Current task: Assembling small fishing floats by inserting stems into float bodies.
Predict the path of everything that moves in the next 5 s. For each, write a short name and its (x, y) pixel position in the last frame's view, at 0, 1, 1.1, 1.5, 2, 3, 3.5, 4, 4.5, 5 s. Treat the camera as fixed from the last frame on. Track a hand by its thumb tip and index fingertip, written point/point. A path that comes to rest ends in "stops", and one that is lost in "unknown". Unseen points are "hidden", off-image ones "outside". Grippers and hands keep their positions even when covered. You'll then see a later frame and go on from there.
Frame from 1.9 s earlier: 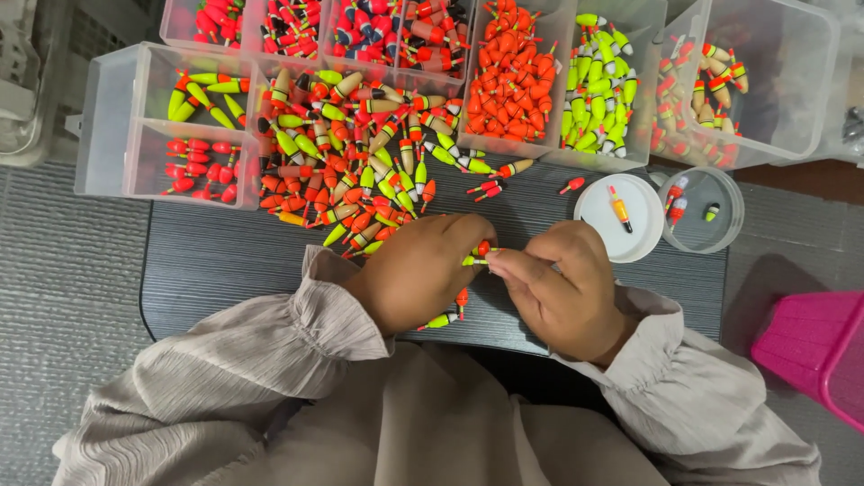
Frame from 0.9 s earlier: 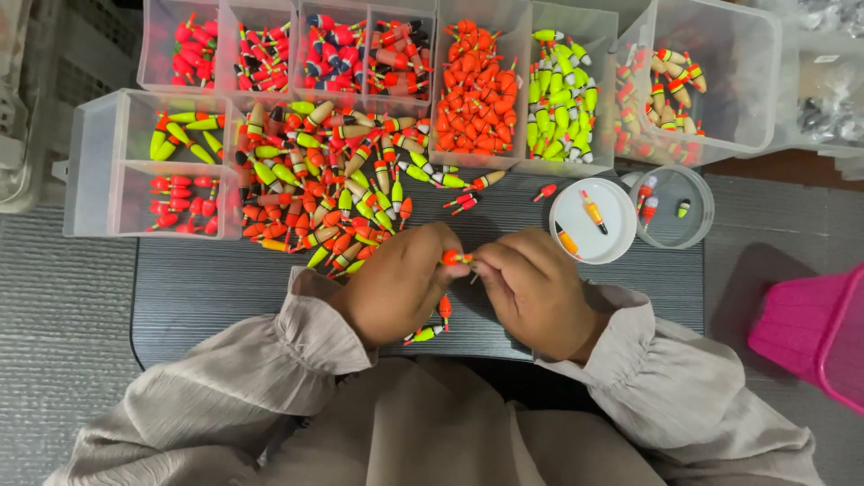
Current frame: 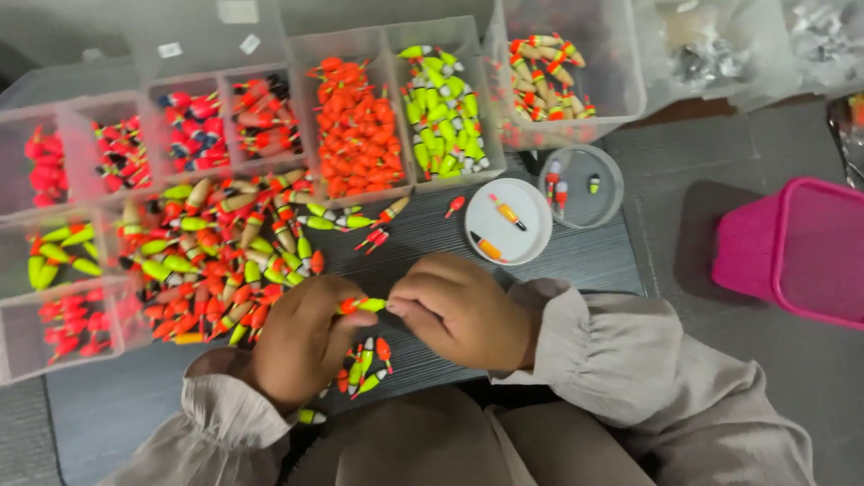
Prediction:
neon yellow float with white tip: (371, 305) hidden hidden hidden (359, 284) (339, 270) (325, 287) (323, 321) (337, 327) (344, 399)
small orange float: (348, 306) (366, 312) (366, 314) (364, 313) (333, 284) (321, 294) (314, 299) (316, 333) (324, 366) (332, 404)
tan float with orange cap: hidden hidden hidden hidden hidden hidden hidden (371, 310) (370, 318) (389, 416)
left hand: (373, 318)/(359, 303) (378, 312)/(371, 300) (384, 321)/(374, 305) (377, 323)/(376, 315) (351, 287)/(352, 289) (330, 272)/(348, 262) (343, 287)/(341, 300) (348, 319)/(373, 299) (365, 321)/(379, 321) (366, 419)/(380, 436)
right hand: (393, 303)/(395, 306) (387, 310)/(388, 298) (392, 312)/(389, 304) (389, 314)/(385, 309) (491, 247)/(478, 250) (530, 108)/(539, 100) (537, 78)/(546, 60) (367, 319)/(352, 298) (375, 305)/(393, 318) (402, 438)/(419, 400)

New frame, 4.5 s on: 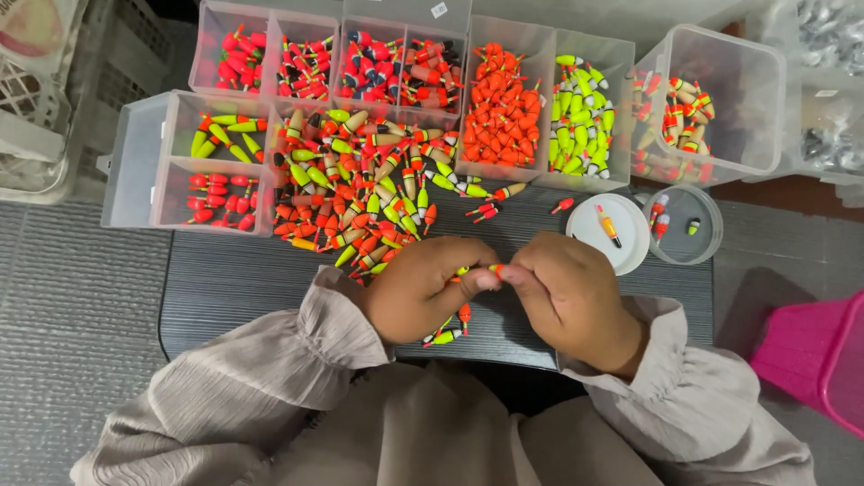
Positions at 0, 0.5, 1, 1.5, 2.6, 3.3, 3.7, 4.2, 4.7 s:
neon yellow float with white tip: (463, 271) (475, 328) (483, 322) (482, 312) (473, 277) (468, 266) (461, 265) hidden hidden
small orange float: (454, 297) (463, 330) (470, 326) hidden hidden hidden (454, 280) (496, 297) hidden
tan float with orange cap: (497, 271) (513, 354) (508, 330) hidden (493, 264) (487, 252) (473, 239) (500, 274) (503, 281)
thin white and yellow stem: hidden (526, 357) (595, 315) (494, 312) (480, 277) (565, 238) (563, 253) (523, 271) (518, 279)
left hand: (495, 271)/(499, 278) (503, 347)/(492, 372) (510, 344)/(508, 345) (499, 327)/(504, 318) (465, 285)/(474, 273) (493, 273)/(476, 267) (464, 231)/(473, 273) (491, 281)/(497, 297) (499, 288)/(493, 287)
right hand: (511, 260)/(514, 278) (527, 375)/(537, 352) (606, 316)/(607, 315) (515, 312)/(504, 302) (491, 286)/(497, 277) (556, 246)/(538, 229) (551, 260)/(568, 254) (542, 265)/(524, 256) (546, 278)/(528, 273)

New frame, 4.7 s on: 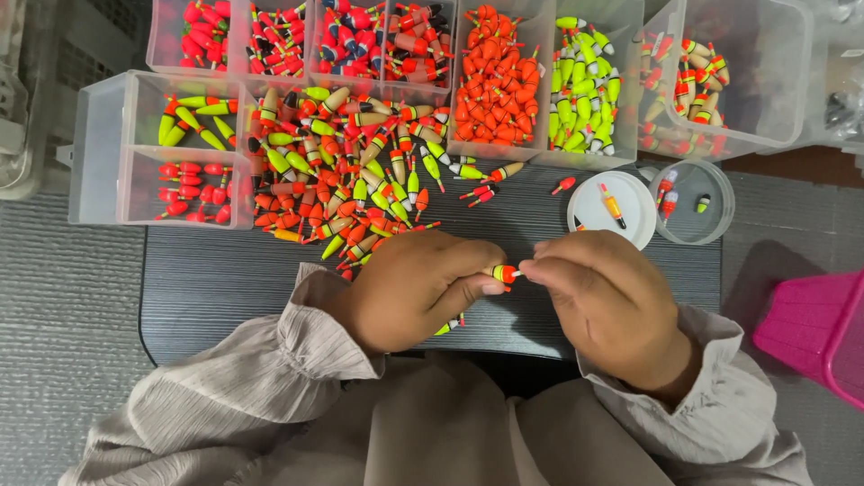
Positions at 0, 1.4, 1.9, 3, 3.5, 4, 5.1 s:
small orange float: hidden (467, 247) (474, 236) hidden (445, 246) hidden hidden
tan float with orange cap: (501, 274) (484, 234) (507, 216) hidden hidden hidden hidden
thin white and yellow stem: (517, 273) (505, 236) hidden hidden hidden hidden hidden
left hand: (497, 283)/(490, 280) (462, 229)/(479, 227) (475, 235)/(491, 208) (467, 221)/(476, 216) (437, 209)/(471, 190) (453, 239)/(475, 188) (383, 142)/(392, 132)
right hand: (548, 271)/(529, 266) (513, 239)/(504, 230) (546, 222)/(534, 230) (493, 236)/(488, 235) (607, 142)/(617, 124) (468, 253)/(466, 237) (650, 147)/(659, 116)

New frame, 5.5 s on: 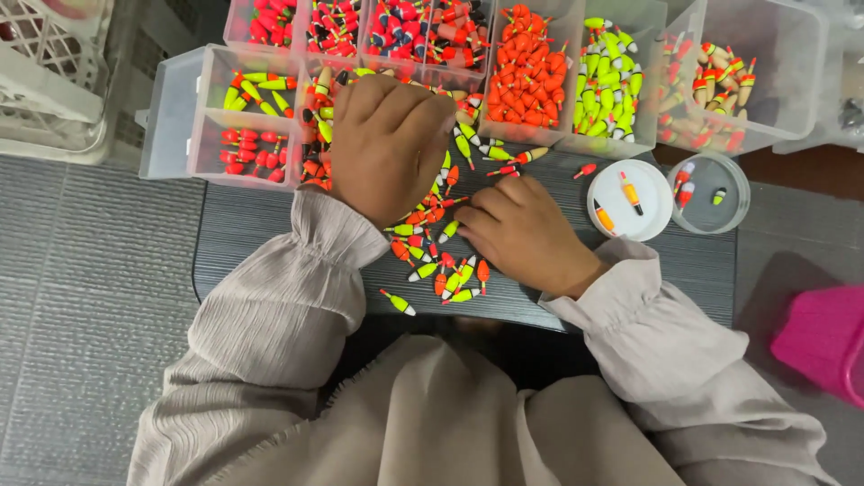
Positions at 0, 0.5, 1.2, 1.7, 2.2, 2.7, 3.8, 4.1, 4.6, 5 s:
neon yellow float with white tip: (450, 229) (468, 208) (494, 179) (486, 180) (493, 180) (495, 177) hidden hidden hidden hidden
neon yellow float with white tip: (497, 153) (497, 153) (497, 153) (497, 153) (497, 153) (497, 153) (497, 153) (484, 169) stops
small red and black float: hidden hidden hidden hidden hidden hidden hidden (503, 201) (486, 218) (486, 218)
left hand: (440, 115)/(448, 110) (491, 188)/(473, 184) (490, 184)/(486, 164) (494, 182)/(490, 160) (494, 185)/(493, 167) (491, 177)/(488, 166) (453, 144)/(473, 130) (474, 165)/(480, 150) (481, 172)/(477, 162) (481, 171)/(490, 161)
right hand: (458, 227)/(461, 217) (495, 200)/(494, 187) (505, 185)/(504, 180) (505, 184)/(507, 183) (504, 186)/(508, 186) (507, 184)/(510, 184) (508, 173)/(506, 144) (500, 173)/(508, 173) (494, 177)/(501, 172) (507, 179)/(508, 183)

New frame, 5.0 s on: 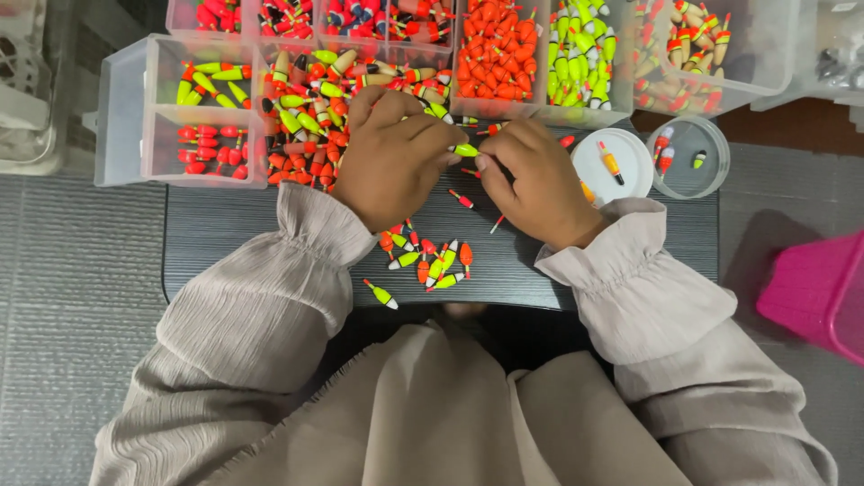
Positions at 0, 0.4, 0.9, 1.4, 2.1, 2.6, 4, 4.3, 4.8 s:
neon yellow float with white tip: (382, 296) (382, 296) (382, 296) (382, 296) (382, 296) (382, 296) hidden (474, 161) (469, 152)
left hand: (454, 151)/(463, 141) (472, 163)/(463, 151) (473, 161)/(467, 141) (466, 153)/(466, 139) (473, 160)/(475, 132) (467, 149)/(469, 138) (425, 115)/(437, 98) (453, 156)/(459, 150) (448, 142)/(445, 153)
right hand: (482, 158)/(484, 162) (487, 161)/(486, 170) (492, 158)/(488, 163) (493, 157)/(490, 160) (491, 155)/(489, 159) (487, 157)/(485, 157) (420, 253)/(408, 251) (471, 169)/(468, 154) (477, 159)/(476, 142)

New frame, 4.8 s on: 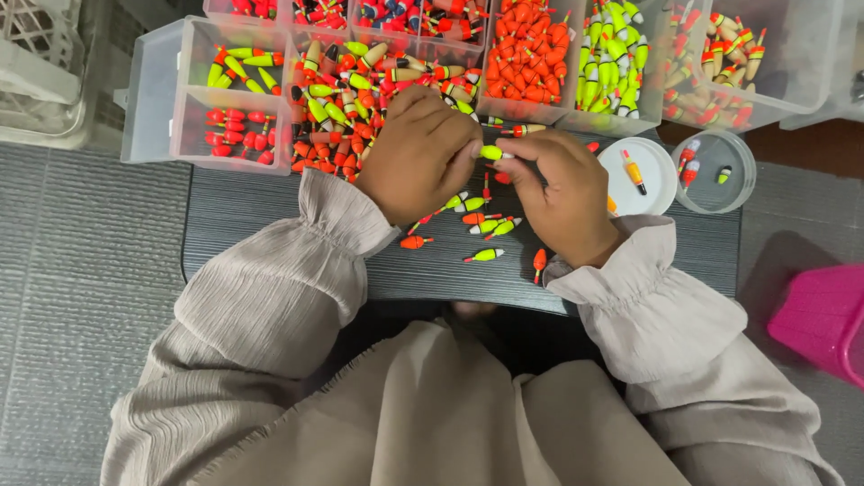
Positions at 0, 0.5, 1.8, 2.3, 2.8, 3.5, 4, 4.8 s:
neon yellow float with white tip: (493, 153) (494, 154) (499, 149) (501, 149) (502, 150) (536, 116) hidden hidden
left hand: (474, 141)/(470, 151) (476, 143)/(472, 152) (483, 141)/(478, 142) (485, 143)/(481, 141) (485, 144)/(481, 141) (476, 133)/(483, 115) (464, 124)/(478, 107) (468, 124)/(476, 119)
right hand: (501, 159)/(502, 142) (503, 156)/(506, 155) (493, 160)/(507, 133) (496, 156)/(506, 139) (498, 153)/(506, 136) (537, 126)/(548, 121) (496, 150)/(496, 118) (501, 152)/(505, 142)

